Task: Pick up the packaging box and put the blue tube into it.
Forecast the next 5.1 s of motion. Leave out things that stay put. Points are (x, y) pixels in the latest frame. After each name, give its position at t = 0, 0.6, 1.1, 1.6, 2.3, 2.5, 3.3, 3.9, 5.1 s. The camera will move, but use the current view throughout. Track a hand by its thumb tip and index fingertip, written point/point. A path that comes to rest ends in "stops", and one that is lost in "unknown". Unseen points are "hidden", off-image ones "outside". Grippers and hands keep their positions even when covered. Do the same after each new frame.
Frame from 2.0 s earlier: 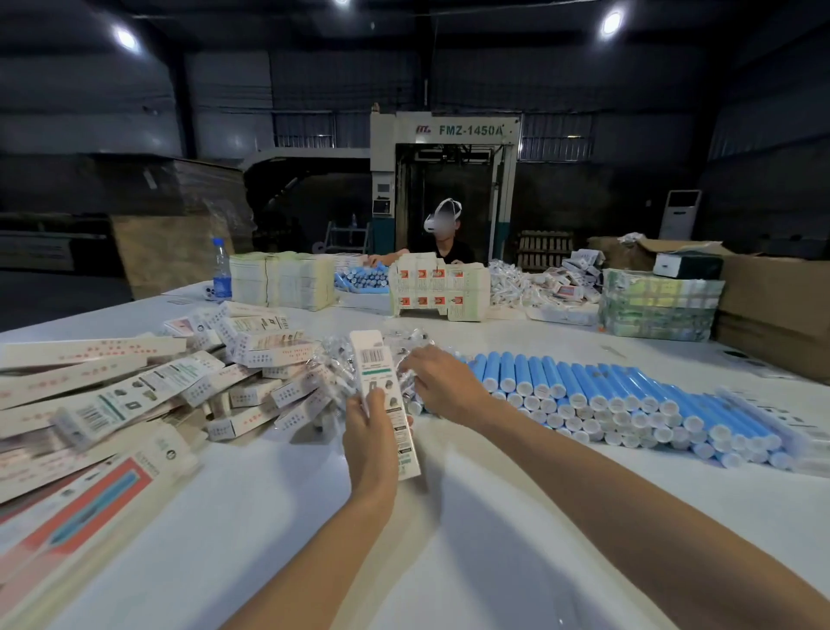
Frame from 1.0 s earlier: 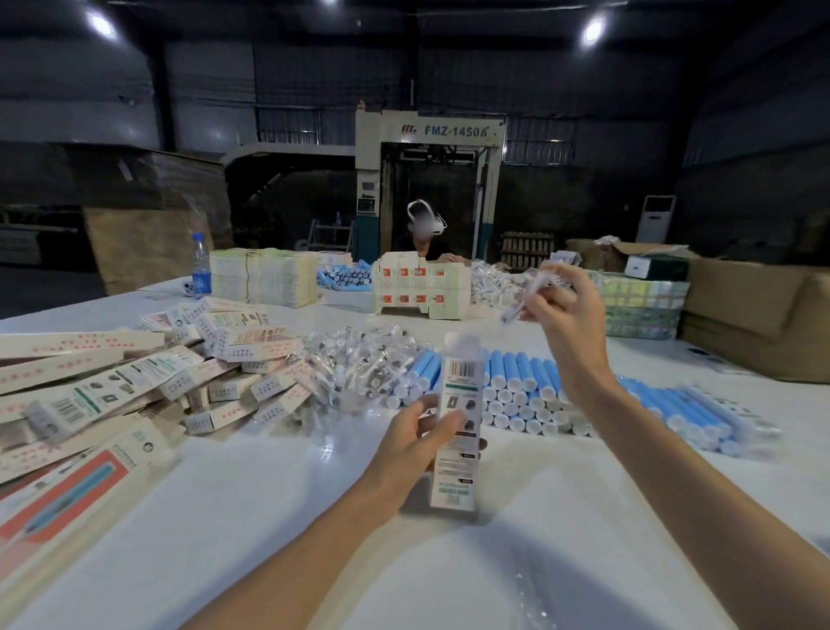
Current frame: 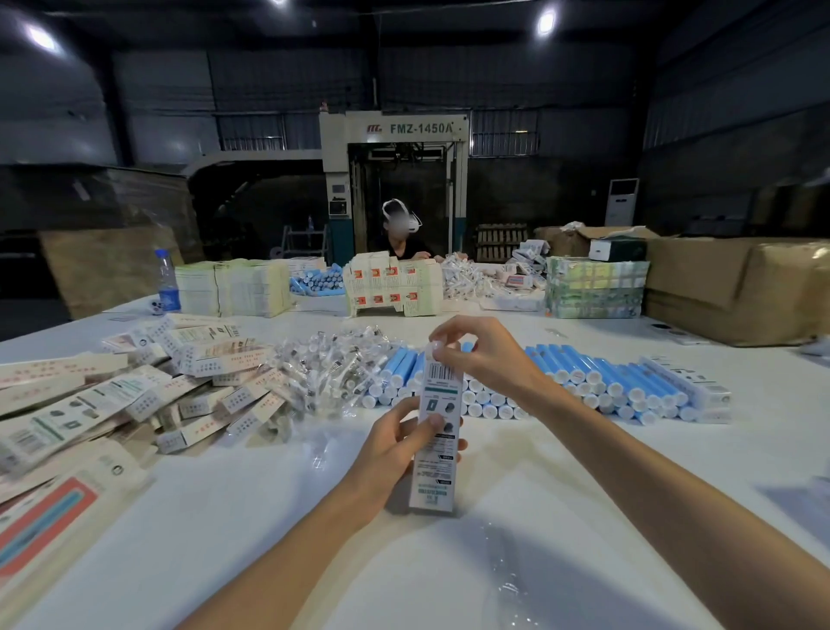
white printed packaging box: (438, 431) (433, 423) (432, 431) (433, 435) (432, 438) (433, 438) (435, 441) (432, 442) (424, 456)
left hand: (444, 412)/(439, 403) (435, 411)/(403, 359) (438, 416)/(421, 359) (439, 418)/(422, 361) (438, 418)/(422, 360) (439, 420)/(421, 362) (437, 422)/(419, 363) (436, 423)/(417, 359) (414, 385)/(404, 377)
right hand: (437, 345)/(434, 342) (440, 385)/(446, 351) (440, 393)/(433, 360) (445, 340)/(446, 328) (441, 357)/(436, 359) (441, 359)/(437, 359) (447, 366)/(439, 364) (441, 370)/(434, 364) (435, 378)/(421, 366)

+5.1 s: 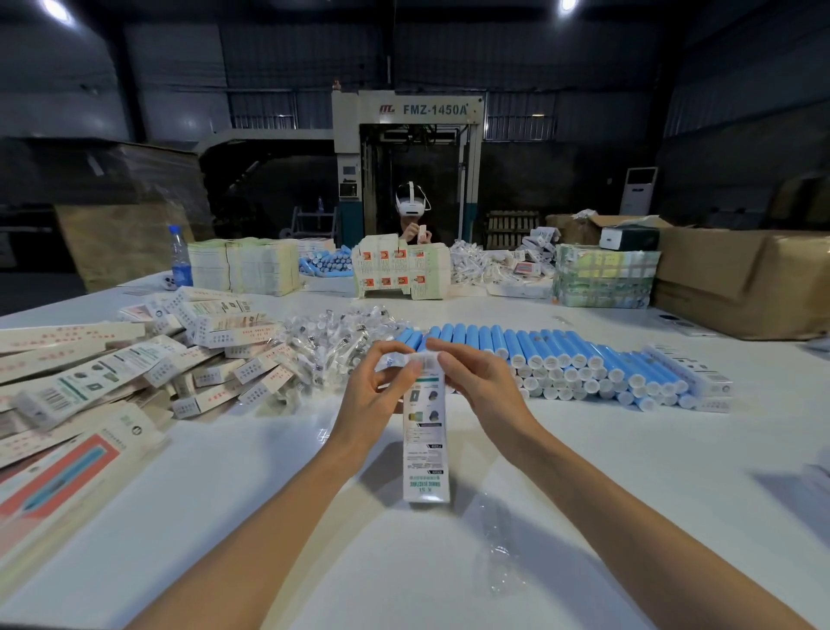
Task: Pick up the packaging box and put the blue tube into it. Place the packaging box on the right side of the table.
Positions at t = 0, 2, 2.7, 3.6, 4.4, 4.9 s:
white printed packaging box: (425, 427) outside hidden hidden hidden hidden
white printed packaging box: hidden hidden hidden hidden (433, 320) (459, 374)
left hand: (418, 361)/(409, 353) (442, 458)/(450, 454) (414, 439)/(440, 448) (258, 339)/(245, 321) (428, 327)/(430, 330) (461, 383)/(450, 376)
right hand: (439, 355)/(426, 343) outside (449, 400)/(441, 403) (444, 406)/(436, 408) (479, 377)/(466, 374) (582, 334)/(597, 346)

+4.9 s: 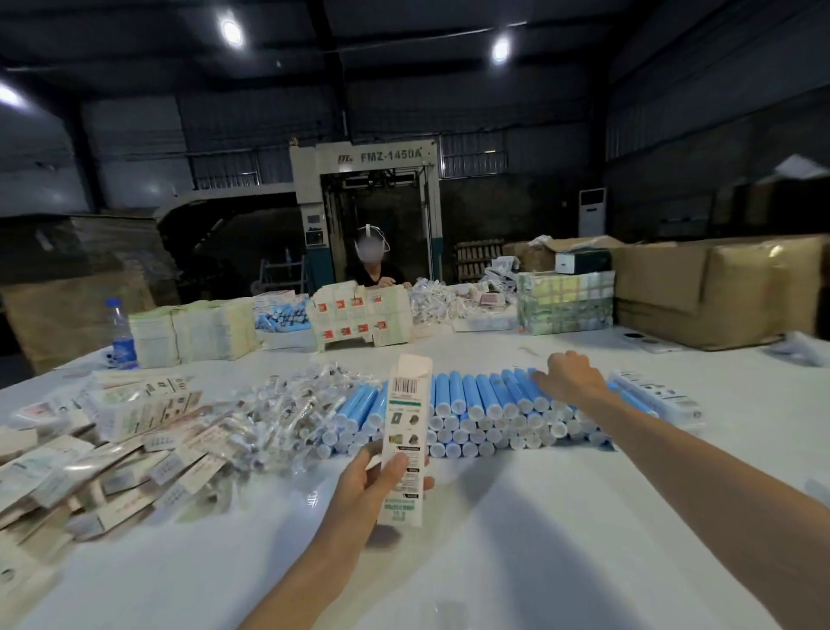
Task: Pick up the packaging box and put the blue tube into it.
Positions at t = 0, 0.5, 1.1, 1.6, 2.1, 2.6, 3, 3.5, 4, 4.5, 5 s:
white printed packaging box: (406, 442) (389, 452) (389, 449) (404, 457) (402, 463) (338, 453) (261, 446) (288, 424) (382, 451) (405, 462) (398, 471)
blue tube: hidden hidden hidden (495, 323) (428, 350) hidden hidden hidden hidden hidden hidden
plastic-wrapped brush head: hidden hidden hidden hidden hidden hidden hidden (325, 398) (446, 380) (425, 345) (395, 375)
left hand: (405, 456)/(399, 443) (396, 469)/(390, 436) (394, 442)/(389, 428) (409, 454)/(403, 439) (413, 456)/(405, 441) (331, 442)/(335, 443) (253, 445)/(253, 452) (285, 415)/(287, 405) (387, 440)/(383, 428) (416, 461)/(403, 443) (407, 462)/(401, 444)
right hand: (541, 372)/(558, 384) (547, 379)/(548, 384) (546, 378)/(549, 381) (503, 301)/(510, 298) (427, 328)/(434, 297) (373, 385)/(366, 371) (325, 432)/(311, 414) (327, 410)/(320, 415) (443, 366)/(446, 382) (414, 345)/(428, 314) (409, 370)/(394, 354)

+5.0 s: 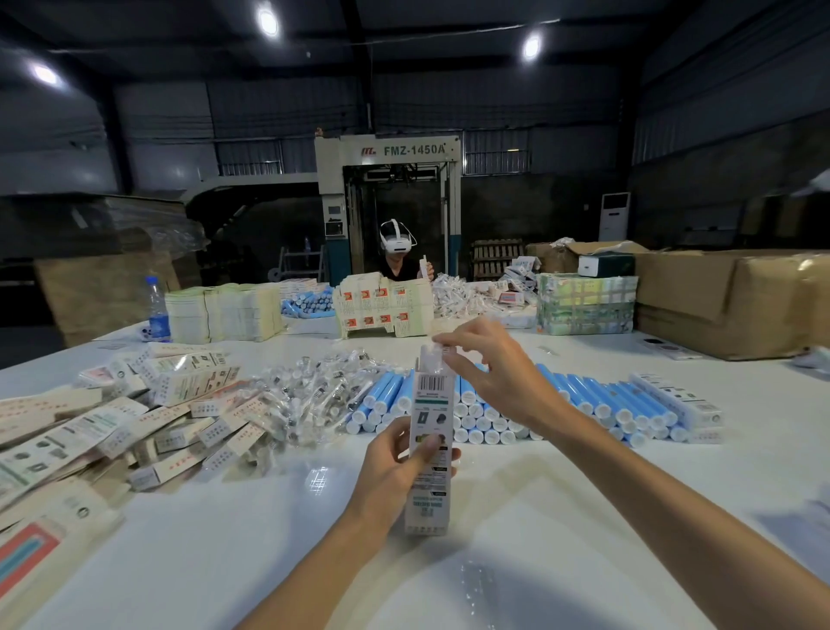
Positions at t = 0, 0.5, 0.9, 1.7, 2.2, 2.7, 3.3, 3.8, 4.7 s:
white printed packaging box: (431, 448) (438, 453) (443, 456) (439, 466) (432, 466) (430, 468) (430, 467) (430, 470) (409, 454)
left hand: (441, 440)/(433, 425) (447, 446)/(437, 428) (457, 449)/(438, 432) (453, 460)/(424, 384) (447, 457)/(418, 388) (449, 456)/(414, 382) (448, 458)/(418, 386) (454, 456)/(421, 375) (429, 446)/(390, 393)
right hand: (446, 356)/(433, 340) (434, 367)/(434, 380) (457, 396)/(462, 351) (443, 416)/(434, 391) (449, 371)/(448, 359) (442, 368)/(433, 384) (434, 380)/(429, 377) (442, 384)/(428, 383) (412, 524)/(433, 429)

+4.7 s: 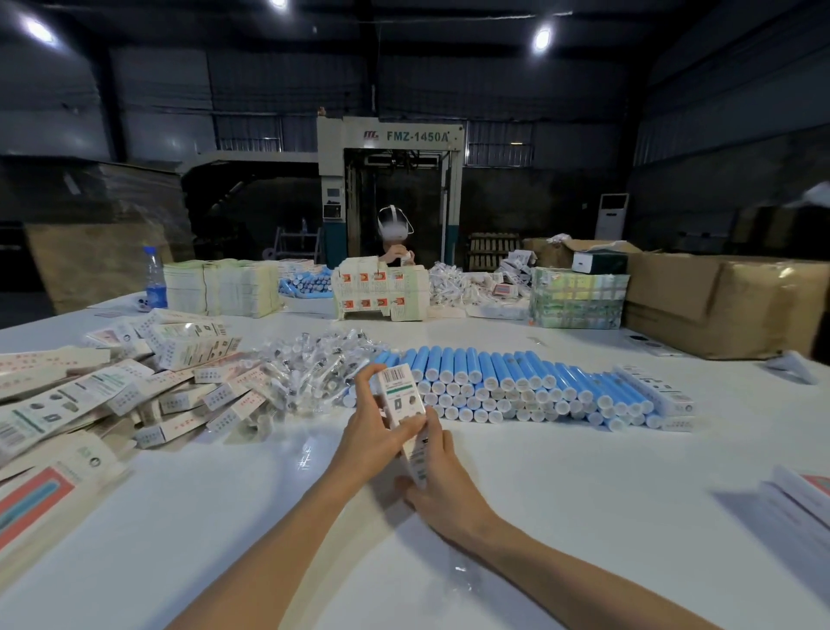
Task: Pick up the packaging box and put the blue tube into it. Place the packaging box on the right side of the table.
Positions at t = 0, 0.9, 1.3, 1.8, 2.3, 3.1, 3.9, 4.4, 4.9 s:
white printed packaging box: (407, 418) outside outside outside outside hidden hidden hidden hidden
white printed packaging box: hidden hidden hidden hidden hidden hidden (165, 364) (308, 353) (360, 394)
white and pink packaging box: hidden hidden hidden hidden hidden hidden (151, 442) (155, 454) (160, 467)
left hand: (423, 417)/(390, 366) (441, 471)/(460, 455) (433, 480)/(459, 468) (442, 482)/(472, 476) (444, 471)/(462, 475) (251, 349)/(239, 341) (173, 387)/(136, 345) (325, 347)/(311, 350) (360, 381)/(367, 383)
right hand: (404, 486)/(428, 402) outside outside outside (558, 384)/(550, 392) (398, 435)/(386, 438) (393, 439)/(382, 445) (401, 430)/(390, 433) (473, 352)/(480, 350)

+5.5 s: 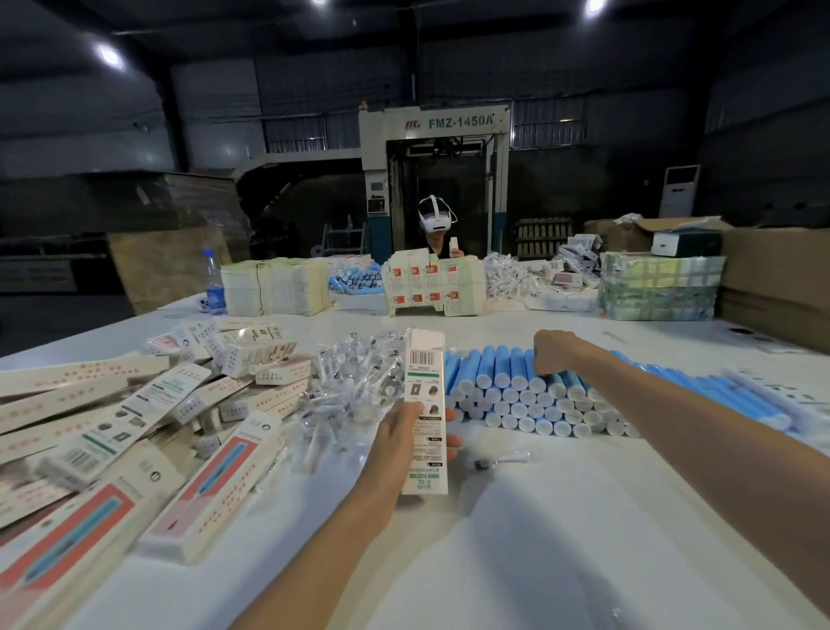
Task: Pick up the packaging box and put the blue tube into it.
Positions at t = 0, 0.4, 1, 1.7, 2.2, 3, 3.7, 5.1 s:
white printed packaging box: (424, 413) (434, 416) (463, 435) (460, 438) (452, 431) (450, 427) (461, 431) (474, 460)
blue tube: hidden hidden (547, 325) (498, 332) (475, 342) hidden hidden hidden
plastic-wrapped brush head: (501, 460) (501, 460) (501, 460) (501, 460) (501, 460) (528, 398) (463, 334) hidden
left hand: (419, 405)/(440, 404) (426, 406)/(441, 401) (467, 427)/(459, 413) (464, 427)/(456, 407) (454, 423)/(449, 406) (446, 429)/(443, 408) (465, 432)/(456, 407) (475, 451)/(463, 380)
right hand: (547, 361)/(547, 360) (559, 386)/(554, 384) (529, 343)/(577, 284) (482, 355)/(485, 364) (465, 352)/(478, 359) (537, 403)/(523, 394) (459, 335)/(468, 308) (482, 416)/(478, 384)

